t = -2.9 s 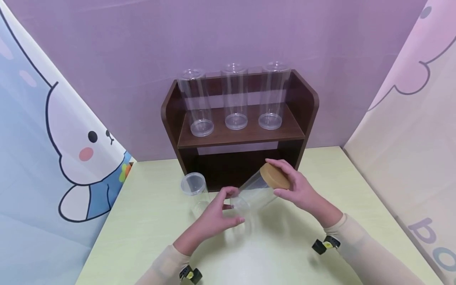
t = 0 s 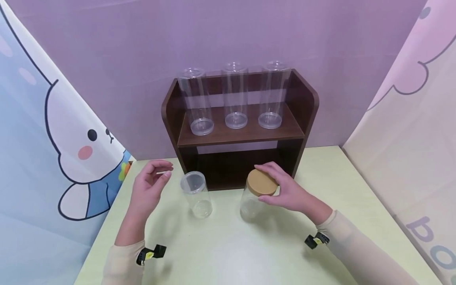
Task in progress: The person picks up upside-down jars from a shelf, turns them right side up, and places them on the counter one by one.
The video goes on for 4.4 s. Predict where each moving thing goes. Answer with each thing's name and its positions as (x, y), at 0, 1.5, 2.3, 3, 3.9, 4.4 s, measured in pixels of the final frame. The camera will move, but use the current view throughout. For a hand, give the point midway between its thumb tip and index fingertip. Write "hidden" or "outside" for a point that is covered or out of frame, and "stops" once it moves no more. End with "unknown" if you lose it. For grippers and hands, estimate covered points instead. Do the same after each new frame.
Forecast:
clear jar with tan lid: (256, 196) (229, 192) (227, 194) stops
right hand: (255, 183) (223, 183) (220, 186) (220, 187) (225, 183) (256, 174)

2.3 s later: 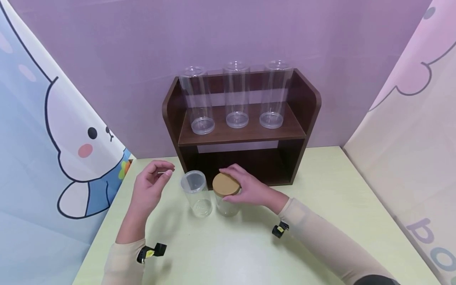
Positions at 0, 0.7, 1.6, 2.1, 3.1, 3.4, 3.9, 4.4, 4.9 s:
left hand: (169, 168) (169, 167) (168, 162) (170, 164) (172, 165) (172, 167) (173, 167) (174, 167) (182, 156)
right hand: (220, 186) (220, 186) (226, 182) (257, 174) (300, 157) (308, 147) (303, 144) stops

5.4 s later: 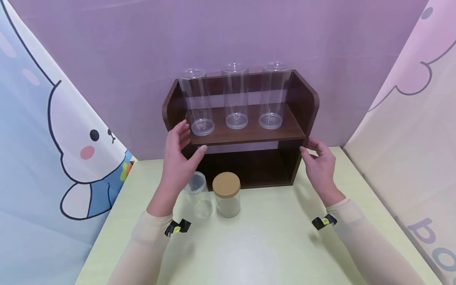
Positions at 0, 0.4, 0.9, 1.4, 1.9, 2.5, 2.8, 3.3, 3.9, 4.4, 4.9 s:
tall clear jar with clear lid: (198, 102) (198, 102) (197, 101) (199, 101) (201, 100) (205, 112) (213, 123) (220, 137) (229, 153) (233, 159) (236, 161)
left hand: (194, 134) (197, 116) (197, 110) (197, 111) (200, 112) (205, 124) (212, 134) (220, 149) (228, 165) (231, 170) (234, 172)
right hand: (302, 144) (303, 145) (303, 145) (303, 145) (303, 145) (303, 145) (303, 146) (303, 146) (303, 146) (304, 145) (290, 150)

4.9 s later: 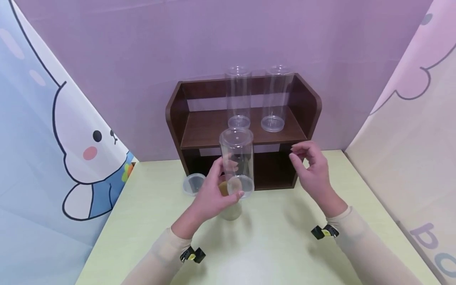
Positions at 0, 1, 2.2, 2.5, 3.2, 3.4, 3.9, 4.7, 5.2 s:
tall clear jar with clear lid: (238, 163) (254, 180) (251, 179) (248, 177) (240, 178) (239, 180) (238, 180) (241, 185) (243, 188)
left hand: (236, 174) (251, 191) (239, 187) (232, 185) (217, 179) (216, 178) (215, 173) (224, 179) (231, 181)
right hand: (292, 152) (257, 155) (266, 158) (271, 160) (268, 174) (266, 178) (264, 183) (255, 188) (249, 192)

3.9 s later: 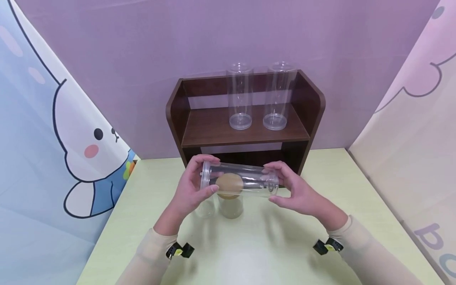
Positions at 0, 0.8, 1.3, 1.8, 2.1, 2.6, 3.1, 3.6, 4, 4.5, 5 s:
tall clear jar with clear lid: (239, 180) (242, 184) (244, 188) (247, 191) (249, 193) (253, 192) (261, 193) (265, 193) (266, 187) (263, 184) (260, 186)
left hand: (215, 173) (224, 178) (232, 181) (236, 183) (238, 182) (231, 177) (216, 174) (193, 172) (182, 173) stops
right hand: (266, 183) (257, 188) (250, 192) (250, 194) (250, 196) (254, 192) (261, 189) (264, 189) (266, 185) (262, 184) (260, 187)

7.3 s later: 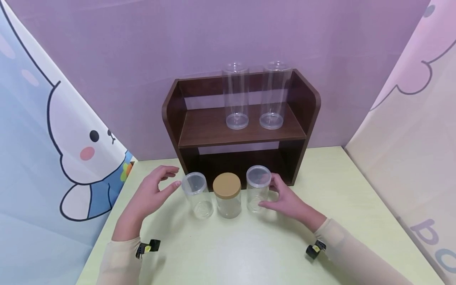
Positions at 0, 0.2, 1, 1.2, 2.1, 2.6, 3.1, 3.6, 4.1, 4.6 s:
right hand: (260, 191) (263, 189) (289, 170) (300, 161) (302, 147) stops

